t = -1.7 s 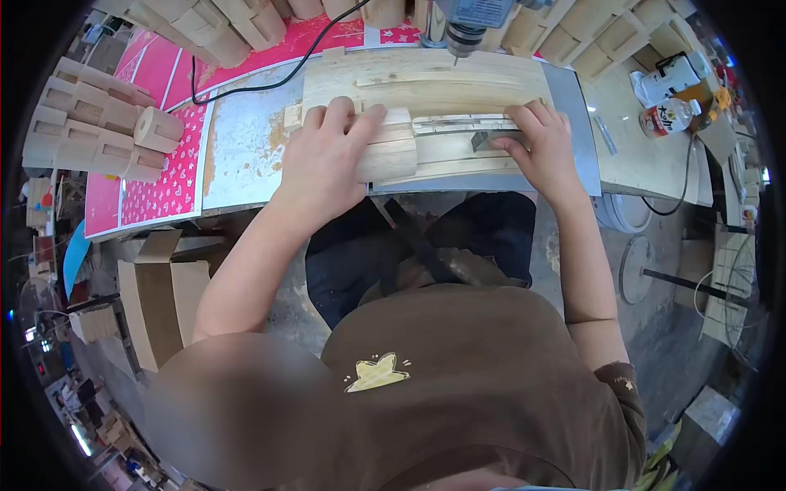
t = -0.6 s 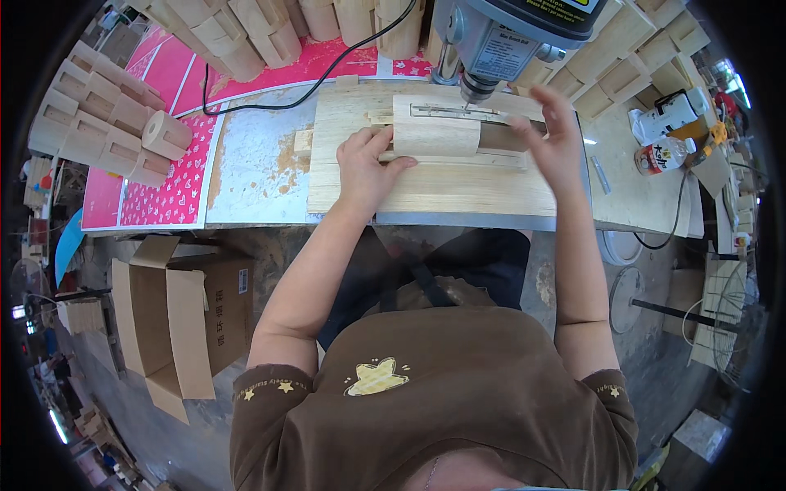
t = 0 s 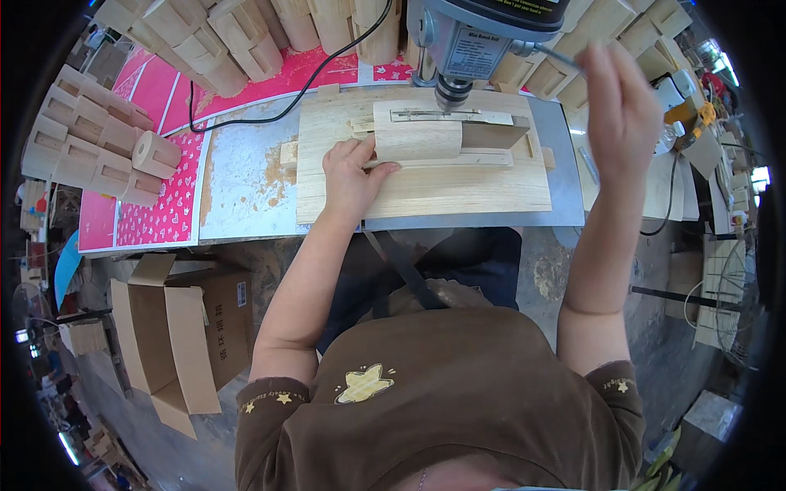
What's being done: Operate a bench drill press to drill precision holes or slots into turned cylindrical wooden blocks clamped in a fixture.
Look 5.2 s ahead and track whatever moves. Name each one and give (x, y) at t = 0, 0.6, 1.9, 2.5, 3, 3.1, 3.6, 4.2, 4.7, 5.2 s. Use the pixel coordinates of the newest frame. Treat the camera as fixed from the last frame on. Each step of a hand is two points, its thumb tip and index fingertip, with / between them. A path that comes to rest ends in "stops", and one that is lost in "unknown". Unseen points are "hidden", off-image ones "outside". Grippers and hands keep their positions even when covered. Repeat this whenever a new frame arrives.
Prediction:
pale slotted wooden cylinder: (418, 131) (425, 136) (447, 132) (425, 142) (326, 176) (345, 174) (425, 165) (421, 130) stops
sliding wooden jig with metal guide: (474, 136) (474, 136) (510, 137) (487, 146) (476, 175) (464, 182) (481, 172) (476, 139) stops
metal drill press feed lever: (556, 56) (554, 86) hidden hidden hidden hidden hidden hidden (567, 57) (543, 82)
left hand: (395, 172)/(379, 139) (401, 174)/(386, 143) (423, 170)/(409, 141) (402, 172)/(390, 154) (315, 199)/(302, 184) (321, 176)/(313, 178) (400, 162)/(386, 165) (403, 172)/(383, 133) stops
right hand: (588, 53)/(578, 54) (559, 109)/(552, 99) outside (502, 139)/(513, 125) (518, 174)/(528, 156) (509, 178)/(520, 159) (497, 169)/(506, 148) (525, 103)/(539, 74) (594, 51)/(587, 41) (546, 120)/(541, 110)

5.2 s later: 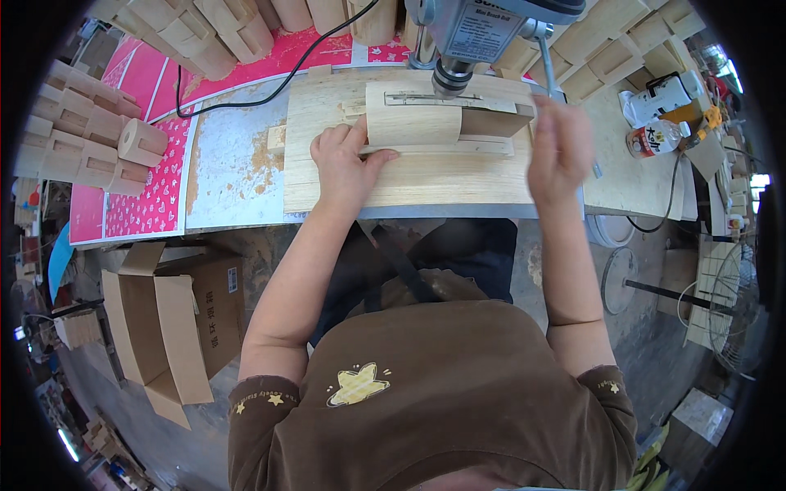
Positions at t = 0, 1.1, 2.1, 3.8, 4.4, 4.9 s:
pale slotted wooden cylinder: (414, 114) (446, 117) (327, 146) (408, 115) (410, 116) (444, 115)
sliding wooden jig with metal guide: (473, 123) (503, 125) (462, 147) (471, 124) (473, 124) (501, 124)
left hand: (393, 156)/(373, 116) (417, 154)/(402, 115) (303, 147)/(300, 158) (386, 159)/(364, 121) (387, 159)/(368, 121) (416, 154)/(400, 116)
right hand: (548, 107)/(542, 96) (559, 91)/(558, 83) (505, 143)/(511, 121) unknown

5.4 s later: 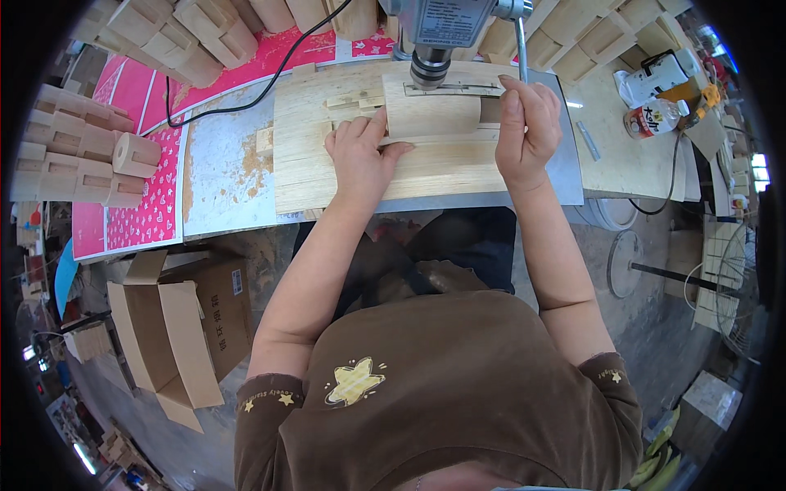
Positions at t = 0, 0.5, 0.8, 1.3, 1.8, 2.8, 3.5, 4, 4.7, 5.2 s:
pale slotted wooden cylinder: (432, 107) (431, 107) (425, 105) (274, 158) (209, 156) (104, 149) stops
darker-grained slotted wooden cylinder: (208, 17) (208, 17) (208, 17) (208, 17) (208, 17) (195, 14) (210, 18) (305, 177) (420, 138) (396, 109)
sliding wooden jig with metal guide: (489, 112) (489, 112) (482, 112) (447, 139) (441, 146) (440, 151) (434, 156) (429, 150) (477, 136) (455, 111)
left hand: (407, 147)/(388, 111) (408, 146)/(388, 112) (400, 143)/(383, 118) (248, 164)/(247, 163) (193, 166)/(177, 172) (249, 24)/(204, 28) (247, 26)/(194, 37) (309, 204)/(302, 137) (410, 159)/(383, 92) (379, 152)/(351, 115)

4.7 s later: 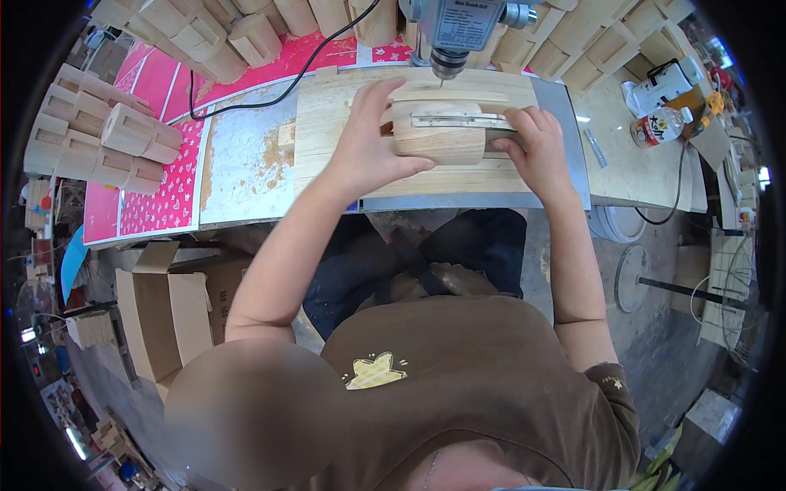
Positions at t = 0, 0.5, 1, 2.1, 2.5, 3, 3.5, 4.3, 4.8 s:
darker-grained slotted wooden cylinder: (438, 134) (415, 109) (417, 109) (443, 110) (439, 114) (449, 108) (456, 102) (344, 144) (430, 126)
sliding wooden jig with metal guide: (491, 139) (471, 114) (475, 115) (500, 116) (498, 114) (514, 113) (514, 113) (462, 151) (483, 137)
metal drill press feed lever: hidden hidden hidden hidden (541, 36) (551, 54) hidden hidden hidden
left hand: (428, 156)/(404, 92) (397, 152)/(372, 115) (392, 152)/(376, 120) (411, 150)/(397, 118) (415, 155)/(399, 132) (436, 146)/(421, 106) (448, 138)/(428, 112) (316, 143)/(304, 158) (404, 136)/(387, 136)
right hand: (497, 142)/(504, 119) (480, 110)/(485, 84) unknown

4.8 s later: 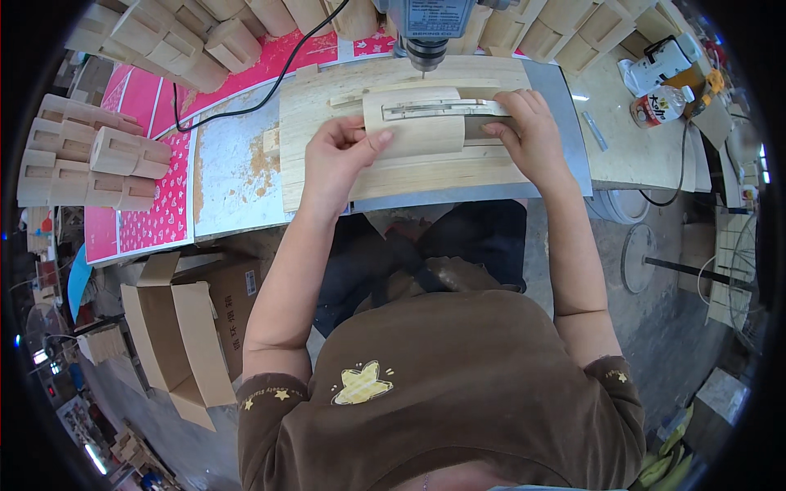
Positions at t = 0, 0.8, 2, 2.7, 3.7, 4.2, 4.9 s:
darker-grained slotted wooden cylinder: (414, 123) (401, 105) (435, 103) (448, 97) (312, 141) (351, 135) (416, 124)
sliding wooden jig with metal guide: (474, 128) (460, 104) (490, 103) (496, 104) (456, 121) (453, 140) (473, 126)
left hand: (390, 133)/(374, 133) (384, 150)/(364, 111) (415, 145)/(395, 107) (423, 143)/(402, 104) (293, 147)/(288, 149) (318, 114)/(322, 132) (377, 135)/(353, 128)

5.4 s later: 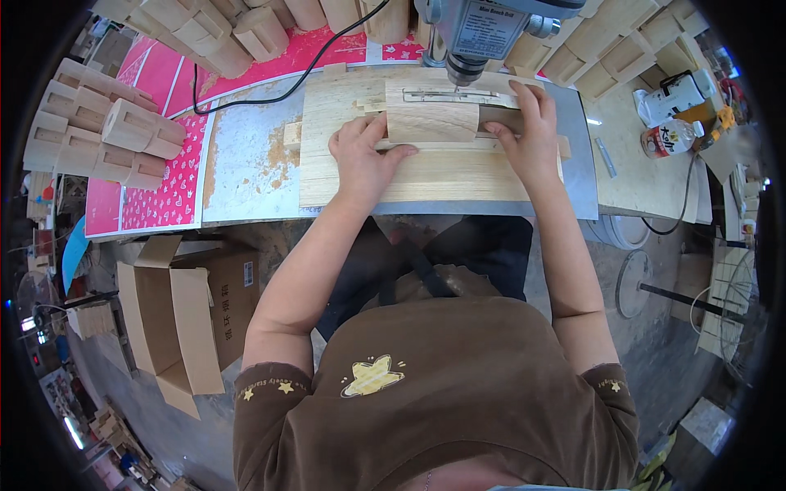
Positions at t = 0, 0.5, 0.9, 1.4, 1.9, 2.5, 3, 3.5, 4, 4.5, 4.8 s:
darker-grained slotted wooden cylinder: (432, 113) (428, 113) (428, 115) (423, 113) (460, 116) (453, 115) (455, 123) (409, 128) (356, 158) (316, 137) (134, 113)
sliding wooden jig with metal guide: (486, 122) (487, 120) (487, 120) (487, 120) (518, 125) (511, 123) (511, 123) (483, 129) (473, 148) stops
metal drill press feed lever: hidden hidden (584, 47) (546, 63) (544, 61) (542, 59) (559, 2) hidden hidden hidden hidden
left hand: (409, 152)/(389, 117) (404, 154)/(383, 120) (406, 156)/(387, 122) (402, 153)/(382, 120) (433, 153)/(415, 119) (428, 150)/(410, 121) (431, 150)/(417, 126) (387, 163)/(377, 141) (325, 147)/(325, 156) (290, 138)/(276, 147) (135, 123)/(117, 124)

